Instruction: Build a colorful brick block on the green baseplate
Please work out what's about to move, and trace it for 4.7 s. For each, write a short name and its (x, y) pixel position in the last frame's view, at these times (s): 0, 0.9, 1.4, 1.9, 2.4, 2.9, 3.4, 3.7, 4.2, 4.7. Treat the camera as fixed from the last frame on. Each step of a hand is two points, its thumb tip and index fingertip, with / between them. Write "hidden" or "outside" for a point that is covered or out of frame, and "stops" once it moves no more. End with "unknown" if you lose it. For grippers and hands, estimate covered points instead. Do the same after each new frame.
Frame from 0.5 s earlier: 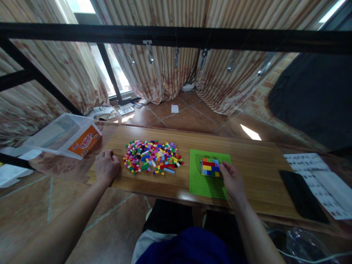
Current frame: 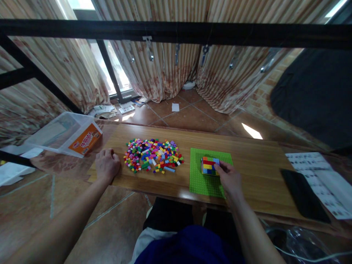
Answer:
dark green brick: hidden hidden hidden hidden hidden hidden (164, 172) (200, 180) (217, 174) (212, 173)
right hand: (215, 163)/(216, 161) (217, 165)/(217, 163) (222, 165)/(221, 164) (166, 179)/(164, 176) (147, 171)/(144, 165) (147, 168)/(142, 167) (164, 176)/(162, 170) (199, 184)/(200, 178) (221, 178)/(220, 173) (216, 177)/(214, 172)

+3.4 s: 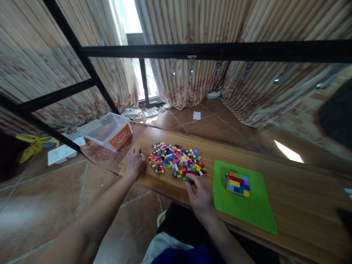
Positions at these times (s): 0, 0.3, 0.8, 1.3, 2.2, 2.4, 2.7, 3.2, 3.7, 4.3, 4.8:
dark green brick: (187, 178) (225, 195) (245, 193) (239, 190) (232, 186) (233, 186) (231, 187) (231, 187) (235, 188) (232, 186) (232, 186)
right hand: (188, 183)/(186, 176) (225, 199)/(225, 193) (252, 198)/(250, 193) (246, 196)/(242, 190) (240, 192)/(236, 187) (239, 192)/(236, 186) (237, 192)/(234, 185) (237, 192)/(234, 185) (239, 193)/(239, 185) (236, 185)/(251, 178) (234, 183)/(247, 178)

